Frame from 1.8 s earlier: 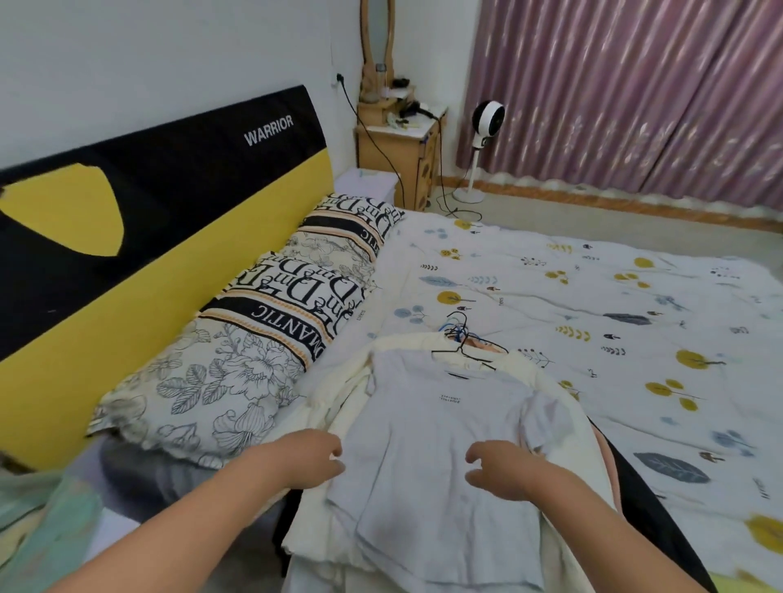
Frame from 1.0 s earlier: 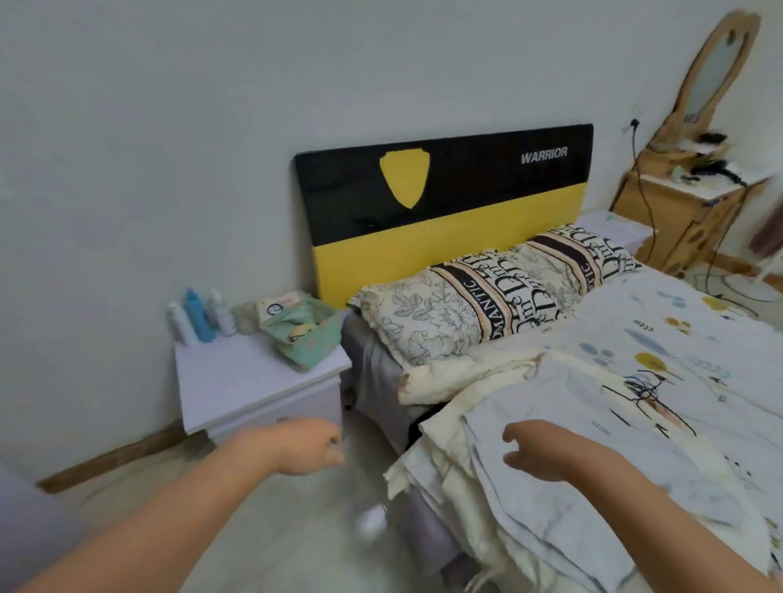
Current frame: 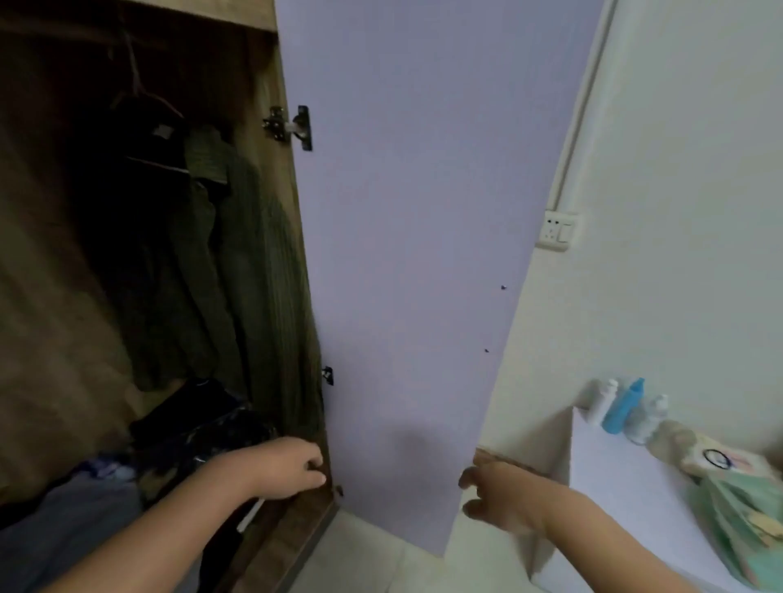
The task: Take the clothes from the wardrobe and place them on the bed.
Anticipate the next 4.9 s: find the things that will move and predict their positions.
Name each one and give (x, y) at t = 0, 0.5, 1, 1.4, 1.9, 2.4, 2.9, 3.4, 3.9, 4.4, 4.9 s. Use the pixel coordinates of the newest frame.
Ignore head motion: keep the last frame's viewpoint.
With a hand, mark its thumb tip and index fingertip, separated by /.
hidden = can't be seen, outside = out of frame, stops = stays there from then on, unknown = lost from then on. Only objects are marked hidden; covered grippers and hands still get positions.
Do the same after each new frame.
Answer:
dark green striped shirt on pink hanger: (214, 269) (214, 269) (226, 258) (201, 234) (176, 240) (224, 298) (353, 368) (467, 431) outside hidden hidden
left hand: (329, 471)/(327, 459) (253, 338)/(254, 331) (194, 208)/(181, 169) (151, 183)/(140, 144) (88, 159)/(73, 122) (113, 149)/(101, 130) (266, 250)/(261, 268) (405, 295)/(413, 315) outside unknown
right hand: (460, 498)/(453, 473) (330, 315)/(326, 314) (210, 138)/(220, 126) (190, 117)/(200, 128) (191, 127)/(190, 142) (273, 182)/(285, 199) (425, 243)/(447, 258) (647, 380)/(658, 398) unknown

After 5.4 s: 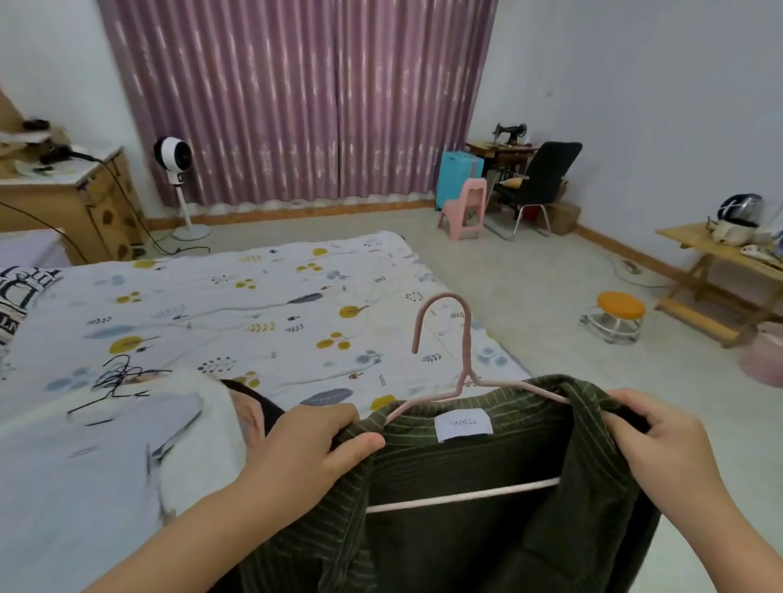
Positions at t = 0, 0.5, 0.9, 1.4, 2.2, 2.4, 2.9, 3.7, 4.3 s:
dark green striped shirt on pink hanger: (459, 526) (506, 432) (416, 362) (368, 369) (363, 413) (366, 419) (366, 393) stops
pale T-shirt with small text on black hanger: (73, 489) (73, 489) (73, 489) (73, 489) (73, 489) (73, 489) (73, 489) (73, 489) (129, 549)
left hand: (379, 442)/(341, 449) (451, 363)/(423, 386) (365, 300)/(355, 312) (330, 314)/(321, 323) (330, 375)/(307, 374) (327, 384)/(309, 374) (308, 357)/(306, 365) (162, 414)/(162, 421) (64, 478)/(58, 473)
right hand: (592, 410)/(579, 410) (573, 340)/(568, 337) (465, 292)/(462, 291) (400, 311)/(405, 302) (373, 370)/(382, 357) (375, 367)/(382, 357) (365, 353)/(364, 355) (274, 379)/(276, 384) (161, 394)/(162, 390)

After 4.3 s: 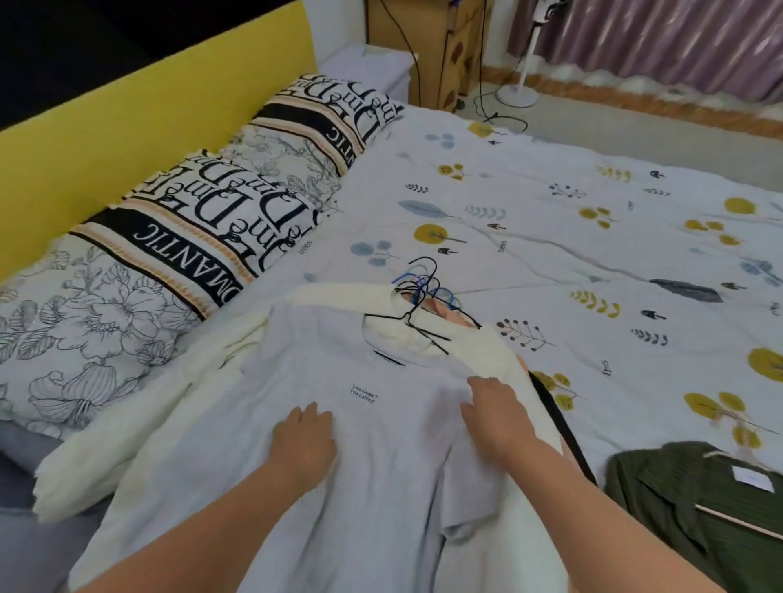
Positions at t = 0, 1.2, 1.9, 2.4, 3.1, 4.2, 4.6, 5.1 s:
pale T-shirt with small text on black hanger: (349, 471) (444, 522) outside outside hidden outside outside outside
left hand: (332, 431)/(329, 408) (397, 366)/(377, 388) unknown
right hand: (469, 395)/(468, 378) outside unknown

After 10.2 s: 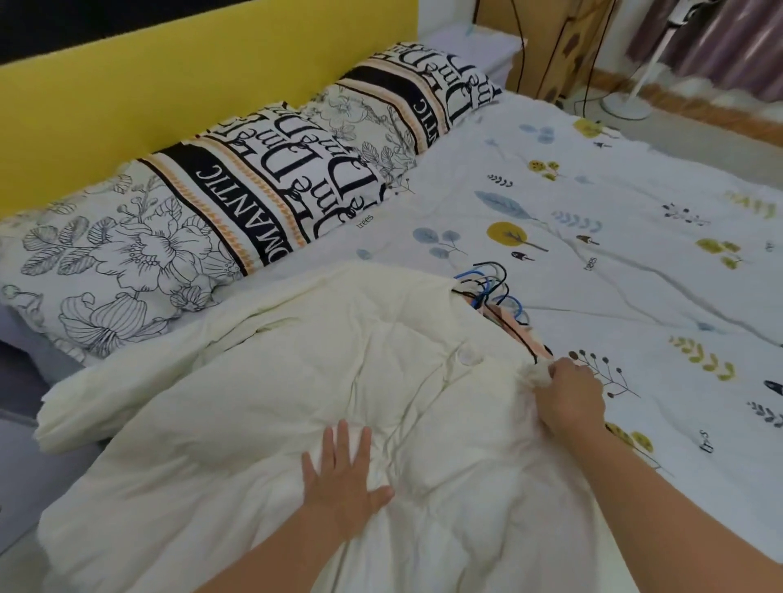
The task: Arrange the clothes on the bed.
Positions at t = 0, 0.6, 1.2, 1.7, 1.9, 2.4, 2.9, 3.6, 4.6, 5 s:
cream puffer jacket on black hanger: (355, 440) (373, 445) outside outside hidden outside outside (133, 106) (214, 224) (236, 239)
left hand: (388, 482)/(363, 427) (356, 473)/(345, 422) unknown
right hand: (549, 387)/(557, 377) (578, 395)/(553, 384) unknown

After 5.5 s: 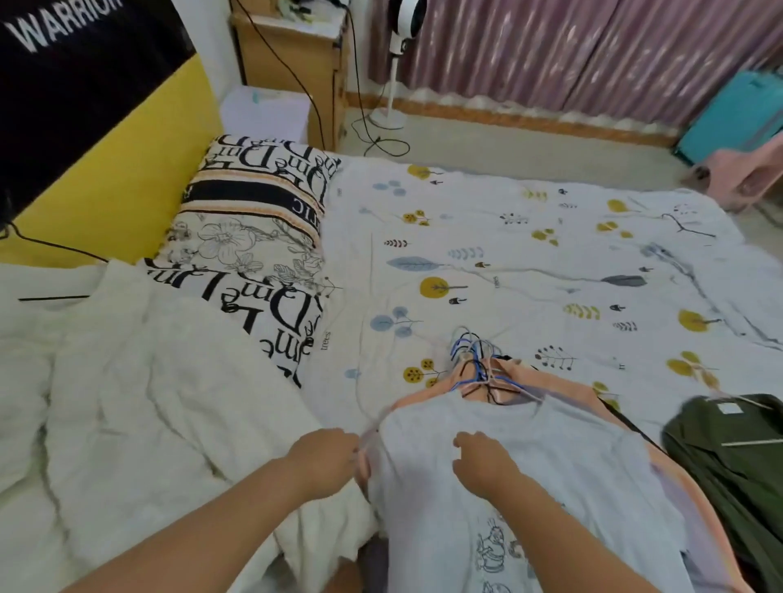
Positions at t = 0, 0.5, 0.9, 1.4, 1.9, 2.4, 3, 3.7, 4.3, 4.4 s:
white cartoon-print T-shirt on pink hanger: (514, 514) (526, 479) (535, 483) (603, 531) outside hidden hidden hidden outside outside
left hand: (356, 454)/(356, 448) (442, 420)/(436, 388) (447, 413)/(462, 394) (469, 396)/(461, 397) (617, 503)/(599, 490) unknown
right hand: (457, 456)/(456, 441) (553, 422)/(565, 392) (564, 422)/(569, 417) (640, 420)/(638, 422) outside unknown

